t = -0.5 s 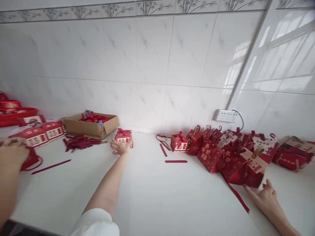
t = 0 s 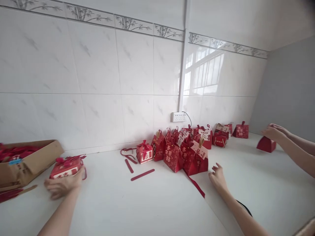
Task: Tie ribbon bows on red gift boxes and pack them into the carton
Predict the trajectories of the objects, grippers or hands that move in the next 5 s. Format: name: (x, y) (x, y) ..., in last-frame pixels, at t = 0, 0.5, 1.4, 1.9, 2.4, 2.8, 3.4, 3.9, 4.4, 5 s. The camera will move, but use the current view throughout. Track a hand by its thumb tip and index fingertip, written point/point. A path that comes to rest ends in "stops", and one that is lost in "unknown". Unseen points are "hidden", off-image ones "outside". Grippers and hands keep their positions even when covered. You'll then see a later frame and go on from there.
red gift box with ribbon bow and cream label: (67, 169) (100, 144) (176, 176) (177, 180) (177, 177) (167, 170) (171, 171) stops
left hand: (85, 164)/(49, 174) (113, 150)/(94, 146) (175, 191)/(169, 164) (177, 191)/(170, 163) (175, 188)/(169, 162) (171, 182)/(161, 158) (170, 182)/(167, 161) (170, 175)/(164, 161) (165, 167)/(163, 160) (165, 170)/(164, 162)
right hand: (209, 173)/(214, 162) (211, 173)/(216, 163) (213, 171)/(214, 161) (253, 135)/(255, 124) (274, 121)/(273, 118) (175, 166)/(175, 154) (180, 171)/(179, 159) (182, 173)/(181, 161) (185, 168)/(187, 176) (179, 176)/(184, 174)

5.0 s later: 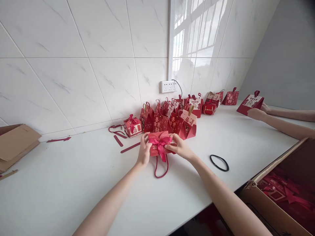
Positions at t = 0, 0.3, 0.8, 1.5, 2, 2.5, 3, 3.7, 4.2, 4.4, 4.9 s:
red gift box with ribbon bow and cream label: (160, 144) (160, 142) (161, 143) (160, 142) (160, 142) (158, 144) (170, 151) (232, 179) outside outside outside
left hand: (151, 141)/(150, 134) (159, 144)/(151, 132) (155, 141)/(152, 133) (152, 138)/(149, 143) (152, 138)/(150, 138) unknown
right hand: (165, 145)/(170, 142) (164, 148)/(170, 139) (170, 137)/(173, 140) (171, 136)/(172, 142) (172, 133)/(170, 134) (174, 143)/(166, 131) (177, 165)/(178, 134) (243, 208)/(250, 160) outside outside outside

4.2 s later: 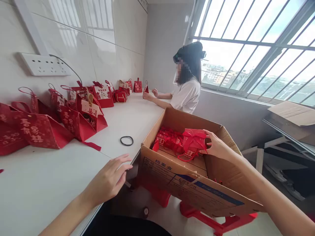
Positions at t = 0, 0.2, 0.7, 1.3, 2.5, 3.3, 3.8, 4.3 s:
red gift box with ribbon bow and cream label: (194, 141) (199, 145) (205, 149) (142, 140) (82, 190) stops
left hand: (117, 177)/(127, 173) (151, 160)/(159, 153) (153, 159)/(158, 154) (116, 136)/(118, 124) (58, 194)/(47, 211) (64, 175)/(48, 196) (60, 177)/(47, 199) (62, 167)/(56, 162)
right hand: (198, 150)/(200, 130) (204, 153)/(205, 136) (207, 152)/(204, 143) (154, 153)/(147, 122) (105, 170)/(117, 179) (102, 164)/(111, 174) (104, 163)/(109, 171) (108, 156)/(112, 166)

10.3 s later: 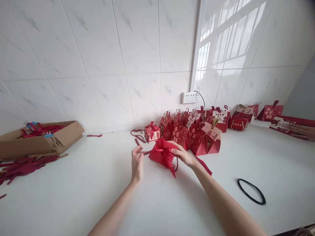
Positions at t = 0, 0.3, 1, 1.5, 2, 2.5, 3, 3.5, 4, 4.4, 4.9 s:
red gift box with ribbon bow and round gold emblem: (163, 154) (159, 159) (153, 161) (152, 162) (154, 165) (154, 164) (154, 166) (153, 171) stops
left hand: (142, 152)/(143, 147) (153, 155)/(151, 145) (153, 154)/(150, 145) (150, 151)/(147, 154) (151, 154)/(149, 155) (150, 156)/(148, 152) unknown
right hand: (171, 149)/(165, 144) (167, 152)/(162, 143) (162, 153)/(168, 156) (164, 157)/(168, 157) (167, 154)/(172, 155) (166, 155)/(173, 156) (166, 160)/(174, 157) (164, 158)/(171, 160) (165, 153)/(168, 159) (166, 151)/(167, 157) (165, 152)/(163, 157)

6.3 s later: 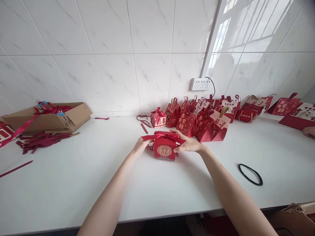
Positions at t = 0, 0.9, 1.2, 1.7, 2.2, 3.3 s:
red gift box with ribbon bow and round gold emblem: (165, 146) (177, 123) (167, 128) (163, 135) (164, 135) (190, 142)
right hand: (175, 149)/(170, 129) (194, 123)/(176, 121) (173, 143)/(178, 117) (174, 147)/(169, 123) (174, 146)/(170, 123) (197, 159)/(204, 130)

